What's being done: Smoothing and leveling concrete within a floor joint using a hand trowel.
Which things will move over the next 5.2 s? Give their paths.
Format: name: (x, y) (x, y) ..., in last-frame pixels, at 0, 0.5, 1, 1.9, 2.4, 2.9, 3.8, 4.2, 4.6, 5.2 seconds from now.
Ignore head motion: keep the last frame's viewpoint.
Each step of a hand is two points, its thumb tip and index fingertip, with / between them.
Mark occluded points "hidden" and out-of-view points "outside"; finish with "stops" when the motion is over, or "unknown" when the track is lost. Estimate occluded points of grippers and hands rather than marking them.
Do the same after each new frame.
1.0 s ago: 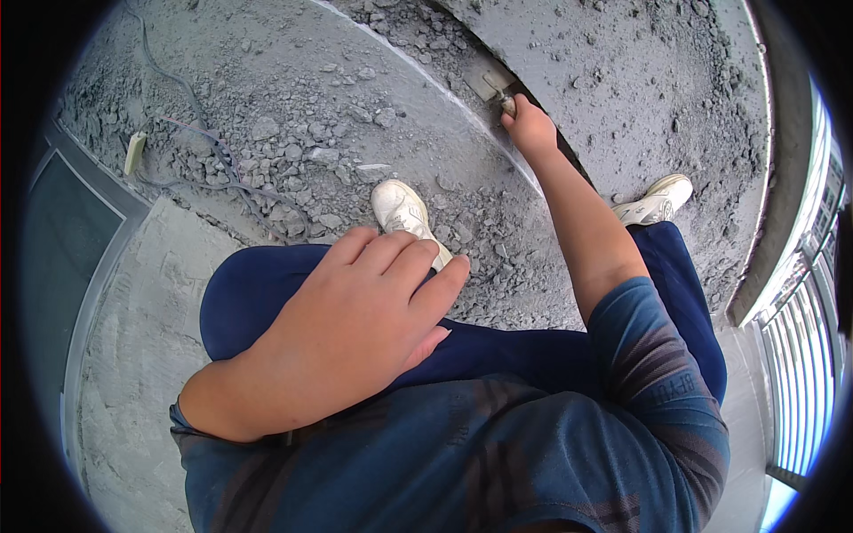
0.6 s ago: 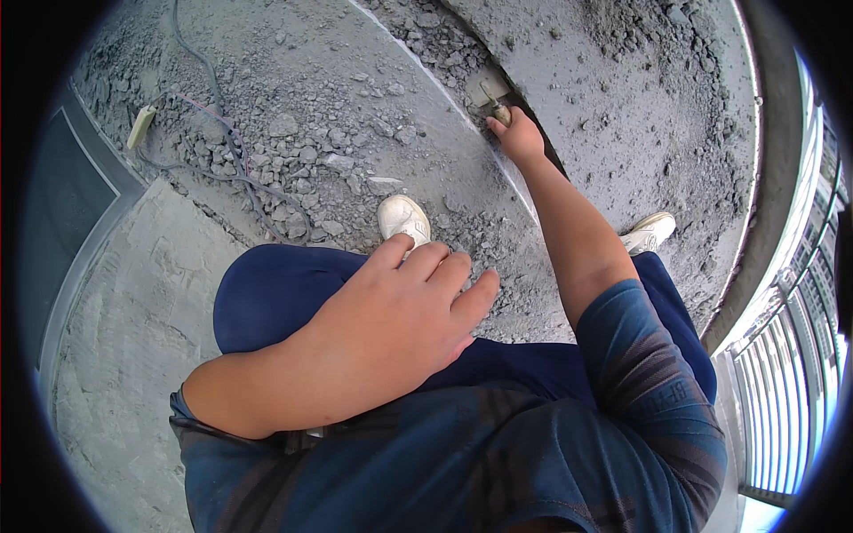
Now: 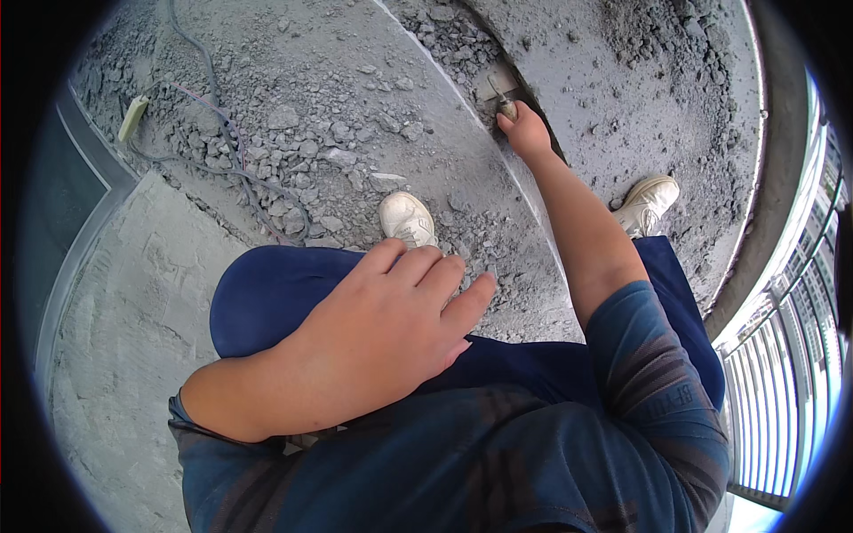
metal hand trowel with wooden handle: (496, 88) (471, 51) (468, 35) (500, 96) (519, 135) (480, 74) (429, 1) (323, 60) (505, 63) (476, 43)
left hand: (447, 349)/(481, 286) (430, 349)/(440, 280) unknown
right hand: (497, 117)/(511, 115) (466, 73)/(481, 64) (461, 57)/(470, 54) (512, 148)/(528, 146) (530, 177)/(539, 173) (486, 103)/(495, 101) (421, 20)/(436, 24) (359, 77)/(371, 59) (510, 120)/(530, 118) (478, 78)/(494, 81)

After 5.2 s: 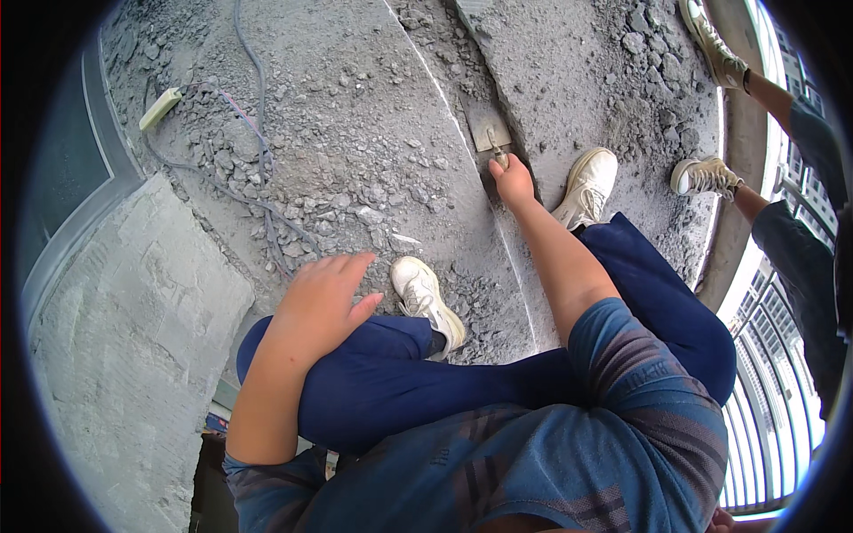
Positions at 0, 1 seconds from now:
metal hand trowel with wooden handle: (490, 132) (457, 80)
left hand: (372, 301)/(366, 260) (380, 319)/(371, 274)
right hand: (488, 164)/(499, 167) (462, 107)/(475, 107)

